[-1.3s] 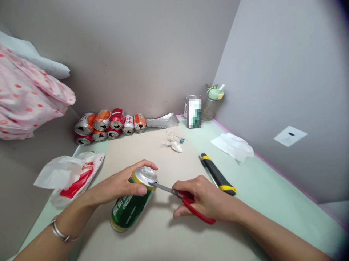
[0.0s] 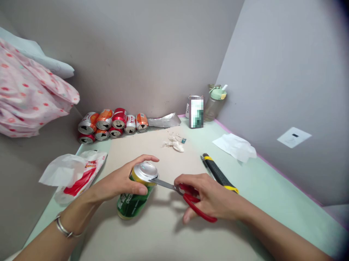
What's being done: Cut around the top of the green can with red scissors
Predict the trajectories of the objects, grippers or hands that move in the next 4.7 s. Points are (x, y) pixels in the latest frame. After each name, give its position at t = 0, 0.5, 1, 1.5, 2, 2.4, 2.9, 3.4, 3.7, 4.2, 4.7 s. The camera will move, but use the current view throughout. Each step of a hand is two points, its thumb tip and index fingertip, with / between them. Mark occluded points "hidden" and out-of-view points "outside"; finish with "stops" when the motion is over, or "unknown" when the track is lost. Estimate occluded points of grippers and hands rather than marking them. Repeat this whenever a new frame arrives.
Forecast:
green drink can: (136, 191) (136, 189) (139, 173) (136, 185) (138, 175) (137, 177) (135, 186) (136, 184) (135, 183) (138, 181) (136, 190)
red-handled scissors: (185, 194) (188, 195) (186, 186) (188, 192) (185, 188) (186, 188) (184, 191) (185, 191) (184, 189) (186, 189) (183, 190)
left hand: (150, 193)/(157, 160) (151, 192)/(156, 159) (156, 171)/(146, 144) (156, 182)/(153, 152) (154, 173)/(147, 144) (155, 176)/(148, 147) (153, 185)/(155, 156) (154, 185)/(155, 153) (153, 183)/(153, 152) (156, 180)/(152, 149) (153, 187)/(158, 159)
right hand: (179, 224)/(178, 194) (176, 218)/(186, 203) (175, 197)/(180, 186) (175, 208)/(186, 199) (174, 203)/(179, 187) (174, 203)/(180, 189) (174, 208)/(176, 189) (176, 212)/(179, 194) (174, 208)/(177, 188) (175, 207)/(180, 192) (176, 212)/(175, 188)

